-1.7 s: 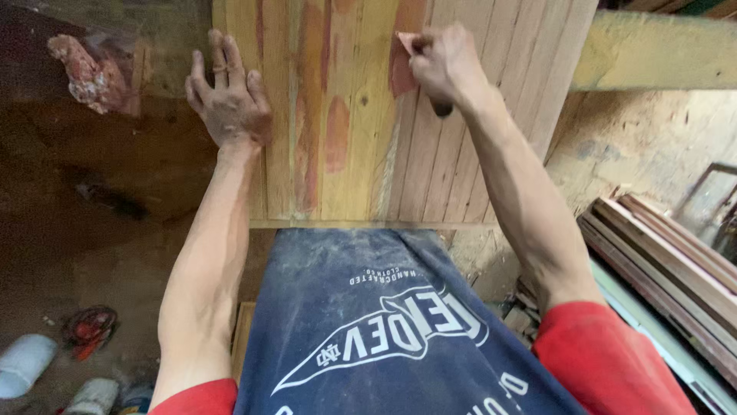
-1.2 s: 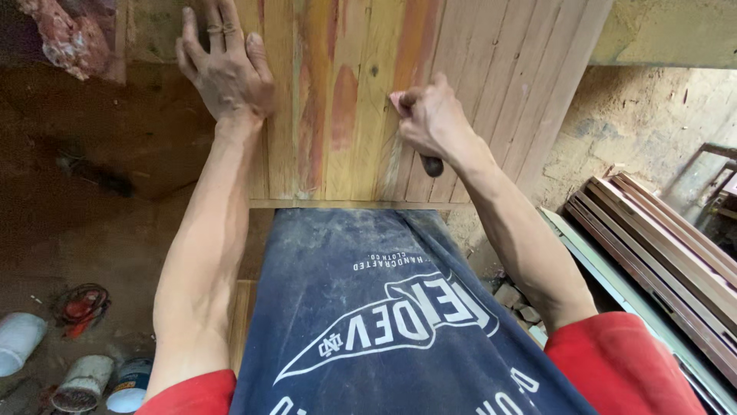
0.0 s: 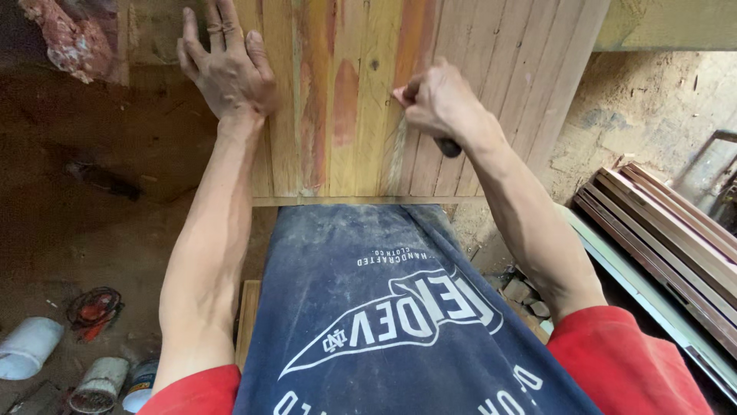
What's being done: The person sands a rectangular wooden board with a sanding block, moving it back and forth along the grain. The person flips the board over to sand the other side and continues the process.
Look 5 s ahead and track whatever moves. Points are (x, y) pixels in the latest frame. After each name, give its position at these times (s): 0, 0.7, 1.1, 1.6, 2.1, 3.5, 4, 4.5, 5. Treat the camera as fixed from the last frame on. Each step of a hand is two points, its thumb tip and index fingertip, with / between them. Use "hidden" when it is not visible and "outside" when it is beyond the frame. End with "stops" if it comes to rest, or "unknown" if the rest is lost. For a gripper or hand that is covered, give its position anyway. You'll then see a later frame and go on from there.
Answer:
putty knife with dark handle: (417, 111) (419, 134) (411, 113) (392, 91) (412, 149) (424, 128) (402, 134) (399, 79) (389, 159)
left hand: (251, 35)/outside (251, 33)/outside (251, 33)/outside (252, 33)/outside (256, 29)/outside (278, 48)/(250, 9) (336, 184)/(350, 120) (337, 153)/(346, 122) (335, 150)/(348, 120)
right hand: (405, 97)/(405, 102) (431, 164)/(415, 127) (423, 108)/(412, 70) (395, 72)/(397, 35) (429, 155)/(409, 142) (431, 142)/(418, 123) (411, 140)/(400, 125) (389, 78)/(391, 82) (383, 150)/(381, 145)

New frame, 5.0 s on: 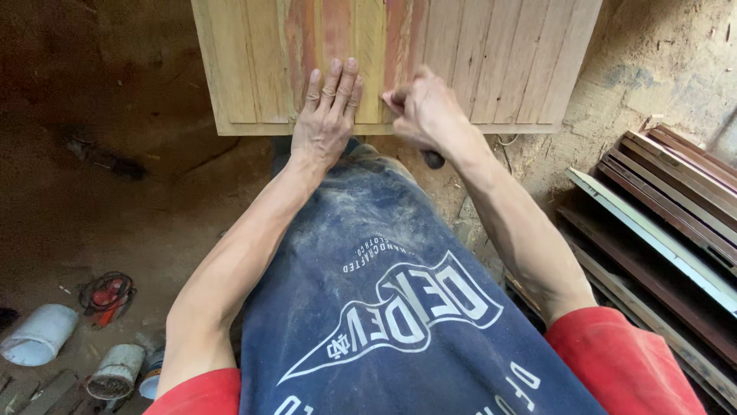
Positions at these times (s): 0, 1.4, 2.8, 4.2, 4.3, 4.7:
putty knife with dark handle: (403, 118) (406, 110) outside outside outside outside
left hand: (345, 111)/(358, 77) (344, 111)/(357, 74) outside outside outside outside
right hand: (397, 108)/(395, 103) (401, 102)/(399, 99) outside outside outside outside

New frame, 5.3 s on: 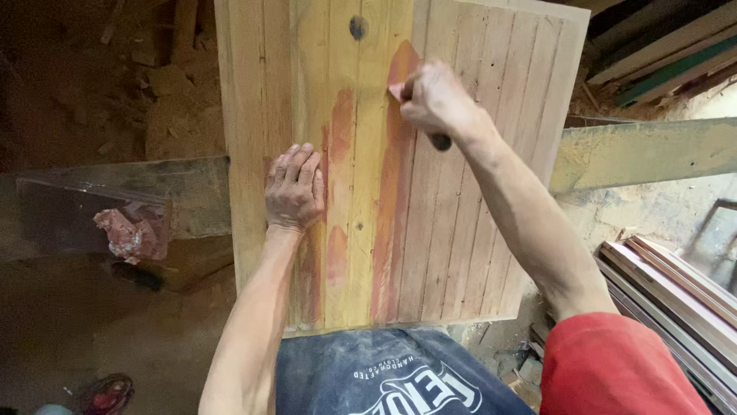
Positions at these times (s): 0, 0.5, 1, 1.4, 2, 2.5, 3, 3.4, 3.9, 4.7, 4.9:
putty knife with dark handle: (411, 104) (422, 25) (424, 25) (419, 65) (389, 36) (389, 31) (389, 87) (396, 33) (394, 14) (391, 109) (379, 91)
right hand: (407, 96)/(410, 109) (433, 38)/(414, 32) (432, 22)/(427, 29) (405, 54)/(425, 75) (407, 51)/(383, 46) (397, 33)/(389, 32) (377, 83)/(384, 86) (412, 45)/(386, 40) (404, 14)/(389, 13) (391, 112)/(383, 110) (393, 103)/(371, 103)

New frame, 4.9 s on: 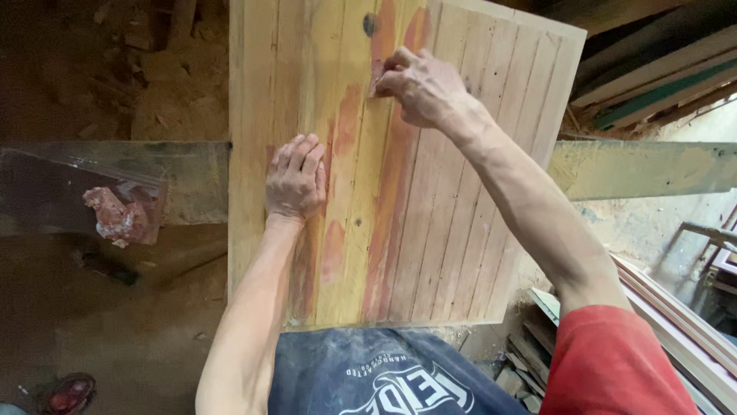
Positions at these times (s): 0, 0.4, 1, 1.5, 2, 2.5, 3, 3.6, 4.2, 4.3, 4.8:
putty knife with dark handle: (386, 83) (384, 88) (386, 93) (380, 163) (367, 191) (368, 198) (367, 242) (368, 212) (364, 282) (363, 268) (371, 262)
left hand: (319, 163)/(320, 145) (318, 162)/(319, 144) (316, 160)/(317, 141) (315, 160)/(315, 143) (312, 165)/(311, 148) (313, 165)/(313, 149) (310, 164)/(310, 145) (312, 162)/(312, 145) (308, 168)/(311, 155) (310, 169)/(309, 163) (283, 259)/(283, 245)
right hand: (398, 95)/(377, 94) (392, 102)/(377, 100) (396, 103)/(377, 98) (381, 166)/(367, 152) (379, 215)/(362, 203) (366, 191)/(362, 192) (367, 252)/(357, 242) (370, 222)/(361, 206) (361, 280)/(349, 273) (370, 277)/(354, 268) (378, 270)/(363, 261)

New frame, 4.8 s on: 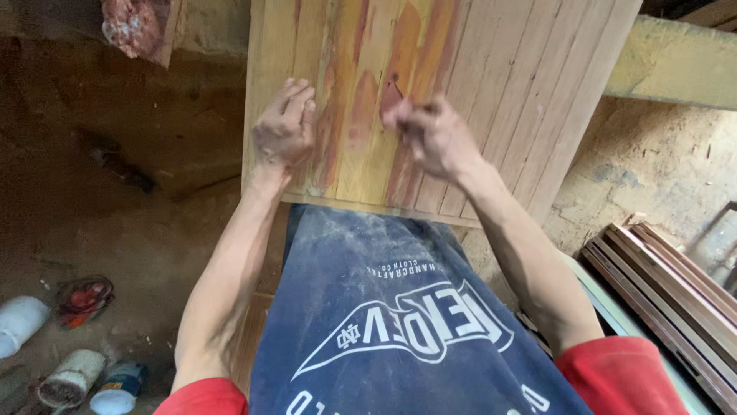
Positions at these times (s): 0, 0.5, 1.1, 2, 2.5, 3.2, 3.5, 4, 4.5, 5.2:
putty knife with dark handle: (403, 119) (396, 128) (393, 124) (382, 128) (372, 182) (389, 118) (384, 107) (424, 139) (537, 7) outside
left hand: (309, 99)/(309, 89) (259, 117)/(236, 105) (263, 117)/(239, 98) (258, 109)/(231, 89) (256, 108)/(231, 86) (257, 110)/(231, 89) (261, 111)/(236, 87) (264, 100)/(241, 76) (435, 43)/(436, 15) (451, 30)/(451, 0)
right hand: (409, 130)/(394, 117) (386, 113)/(393, 121) (406, 143)/(395, 127) (370, 111)/(382, 122) (362, 168)/(368, 174) (388, 122)/(380, 109) (375, 93)/(386, 108) (417, 129)/(407, 120) (536, 20)/(533, 11) outside

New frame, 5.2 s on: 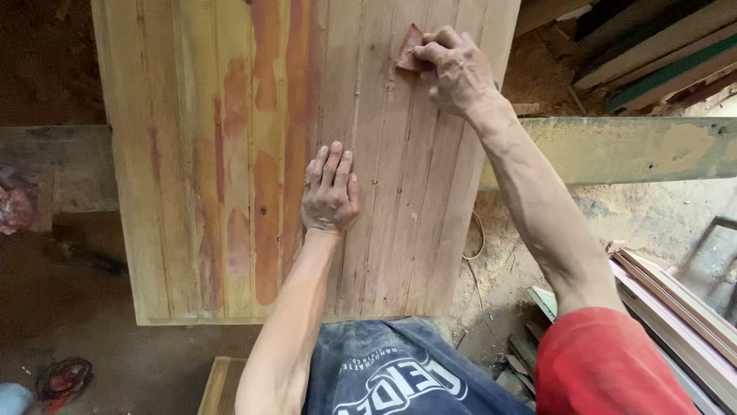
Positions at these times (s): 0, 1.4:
putty knife with dark handle: (417, 53) (438, 70)
right hand: (427, 76)/(419, 56) (445, 84)/(430, 80)

